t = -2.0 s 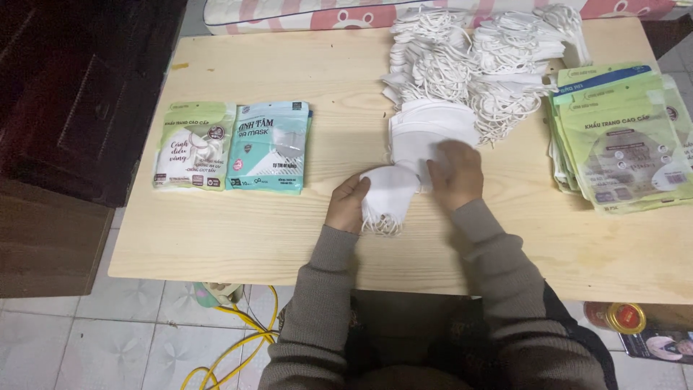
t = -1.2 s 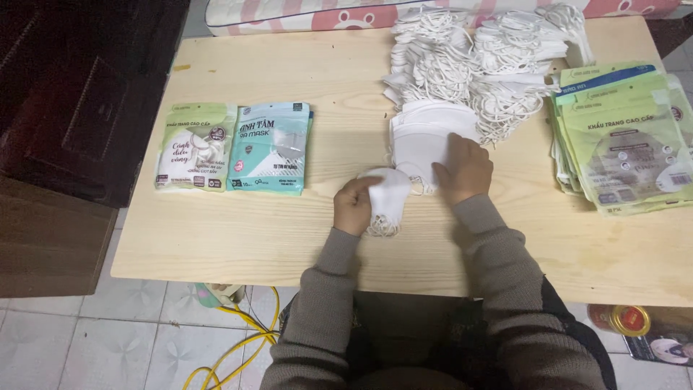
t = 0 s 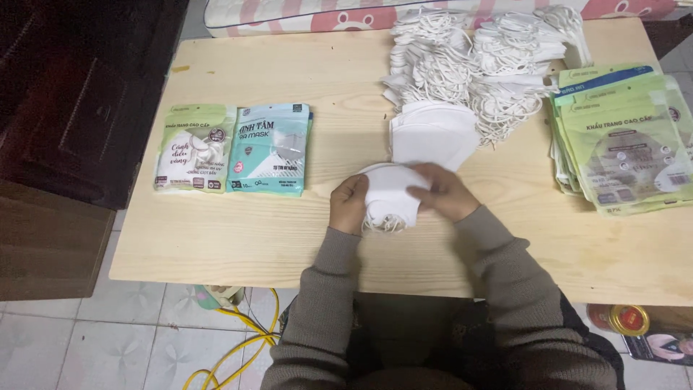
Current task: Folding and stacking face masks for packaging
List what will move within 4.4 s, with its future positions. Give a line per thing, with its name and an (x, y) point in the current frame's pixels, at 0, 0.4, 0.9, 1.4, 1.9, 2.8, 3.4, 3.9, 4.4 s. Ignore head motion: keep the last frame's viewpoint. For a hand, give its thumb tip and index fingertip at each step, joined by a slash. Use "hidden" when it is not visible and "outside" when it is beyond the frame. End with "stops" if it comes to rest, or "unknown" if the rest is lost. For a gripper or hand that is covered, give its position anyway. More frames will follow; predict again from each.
white face mask: (433, 139) (433, 139) (434, 154) (397, 182) (391, 188) (397, 199) hidden hidden hidden
white face mask: hidden hidden hidden (432, 138) (432, 138) (428, 145) (403, 178) (394, 182) (392, 187)
right hand: (413, 182)/(413, 164) (440, 162)/(458, 134) (455, 149)/(457, 140) (413, 181)/(424, 154) (403, 189)/(404, 173) (443, 155)/(452, 149) (427, 178)/(422, 164) (420, 185)/(415, 171) (412, 191)/(408, 177)

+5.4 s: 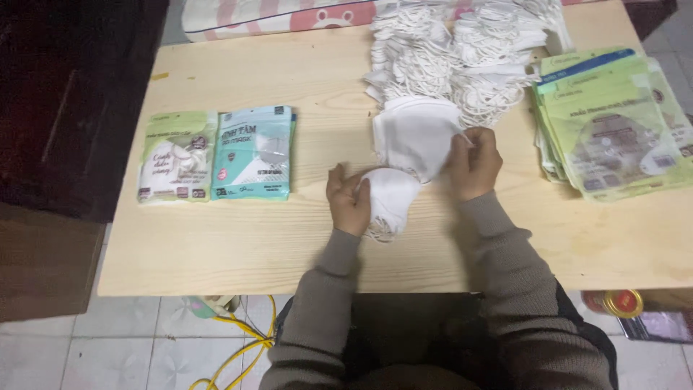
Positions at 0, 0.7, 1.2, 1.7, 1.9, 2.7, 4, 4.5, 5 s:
bunch of white face masks: (389, 203) (242, 186) (249, 186) (255, 189) (278, 192) (382, 209) (379, 213) (386, 212) (388, 205)
white face mask: (424, 140) (239, 171) (248, 178) (254, 182) (278, 185) hidden hidden hidden hidden
white face mask: hidden (251, 95) (251, 95) (251, 95) (285, 106) (392, 190) (378, 205) hidden hidden
white face mask: hidden hidden hidden hidden hidden (416, 128) (410, 168) (389, 194) (390, 195)
left hand: (363, 181)/(359, 174) (189, 184)/(206, 177) (212, 192)/(193, 178) (219, 197)/(210, 184) (246, 193)/(231, 175) (352, 173)/(364, 175) (357, 179)/(366, 175) stops
right hand: (456, 137)/(460, 136) (251, 146)/(250, 138) (264, 136)/(255, 101) (272, 136)/(269, 94) (306, 132)/(309, 88) (409, 170)/(410, 162) (438, 153)/(439, 148) (408, 174)/(408, 171) (437, 156)/(465, 121)

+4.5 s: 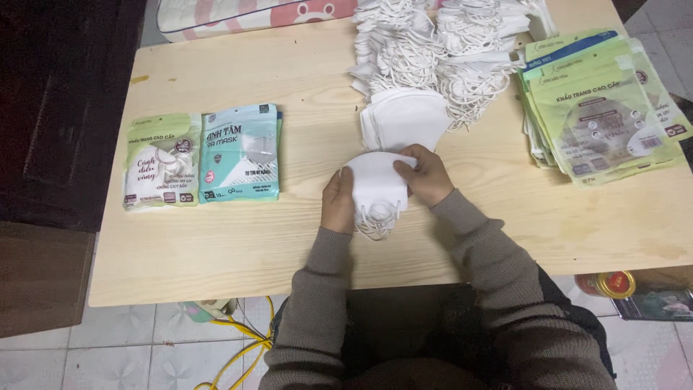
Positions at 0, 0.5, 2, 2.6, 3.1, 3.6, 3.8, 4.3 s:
white face mask: (410, 122) (410, 122) (380, 179) (380, 191) (381, 189) (368, 190) (367, 190) hidden
white face mask: hidden hidden (408, 120) (408, 120) (410, 127) (402, 154) (399, 156) (377, 180)
right hand: (397, 162)/(397, 160) (424, 143)/(449, 107) (406, 165)/(404, 163) (393, 161)/(388, 150) (431, 134)/(443, 123) (433, 136)/(433, 135) (425, 141)/(426, 140) (399, 166)/(400, 162)

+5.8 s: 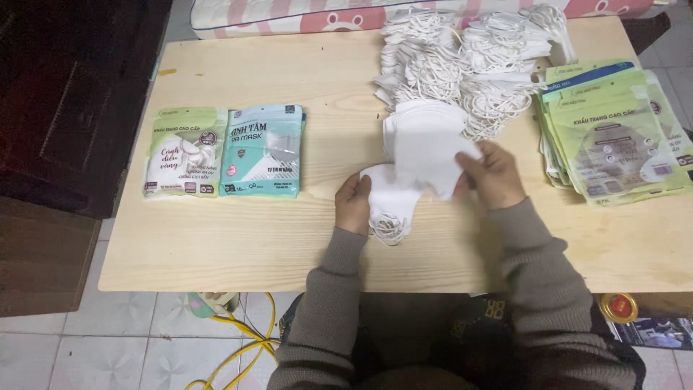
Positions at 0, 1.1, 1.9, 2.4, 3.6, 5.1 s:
white face mask: (432, 161) (401, 191) hidden hidden hidden hidden
white face mask: hidden (424, 131) (417, 175) (402, 191) (400, 192) hidden
white face mask: hidden hidden (422, 126) (422, 126) (423, 129) (403, 194)
right hand: (459, 156)/(460, 152) (433, 142)/(446, 114) (442, 159)/(443, 155) (417, 179)/(418, 175) (453, 130)/(454, 124) (443, 131)/(443, 106)

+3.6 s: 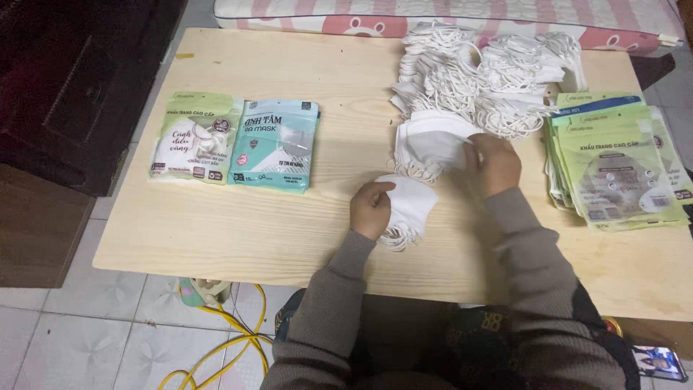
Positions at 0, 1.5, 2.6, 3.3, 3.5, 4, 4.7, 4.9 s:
white face mask: (442, 142) (415, 203) hidden hidden hidden hidden hidden hidden
white face mask: hidden (431, 142) (415, 189) (411, 195) (406, 195) (409, 193) (407, 198) (408, 198)
left hand: (381, 192)/(393, 184) (383, 186)/(388, 189) (377, 175)/(387, 173) (378, 175)/(391, 176) (375, 174)/(387, 174) (375, 176)/(386, 175) (379, 181)/(384, 177) (381, 181)/(385, 176)
right hand: (468, 145)/(469, 140) (456, 146)/(459, 121) (440, 170)/(444, 162) (430, 177)/(434, 168) (429, 175)/(432, 167) (436, 173)/(435, 171) (441, 152)/(455, 129) (443, 150)/(455, 127)

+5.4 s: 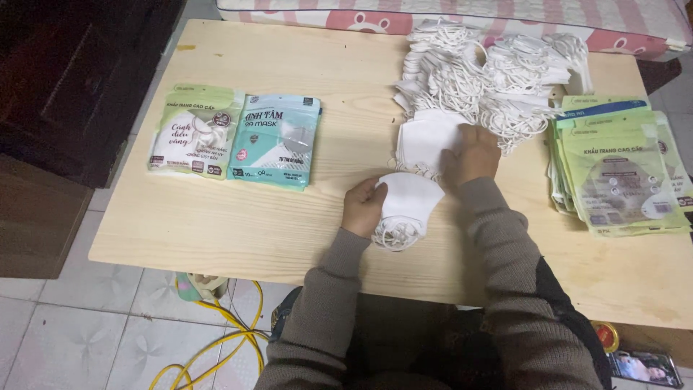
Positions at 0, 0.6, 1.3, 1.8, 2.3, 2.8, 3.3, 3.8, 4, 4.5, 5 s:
white face mask: (410, 198) (411, 200) (396, 200) hidden hidden hidden hidden hidden hidden hidden hidden
white face mask: (433, 141) (443, 147) (436, 175) (406, 196) (405, 201) (407, 201) hidden hidden hidden hidden hidden
white face mask: hidden hidden hidden (436, 140) (436, 140) (438, 144) (419, 195) (409, 205) (407, 205) (403, 201) hidden
white face mask: hidden hidden hidden hidden hidden hidden (433, 138) (433, 138) (433, 138) (432, 141) (419, 191)
left hand: (383, 182)/(387, 179) (380, 184)/(383, 177) (379, 181)/(380, 173) (373, 177)/(380, 171) (379, 189)/(390, 176) (380, 190)/(392, 184) (379, 175)/(389, 188) (380, 186)/(380, 192) (380, 186)/(382, 195) (381, 180)/(382, 176) (372, 177)/(381, 174)
right hand: (450, 151)/(461, 130) (466, 144)/(476, 134) (454, 185)/(455, 168) (433, 197)/(428, 185) (443, 154)/(454, 129) (455, 143)/(463, 138) (440, 185)/(443, 183) (449, 157)/(453, 150) (445, 150)/(461, 130) (461, 137)/(464, 136) (451, 178)/(452, 175)

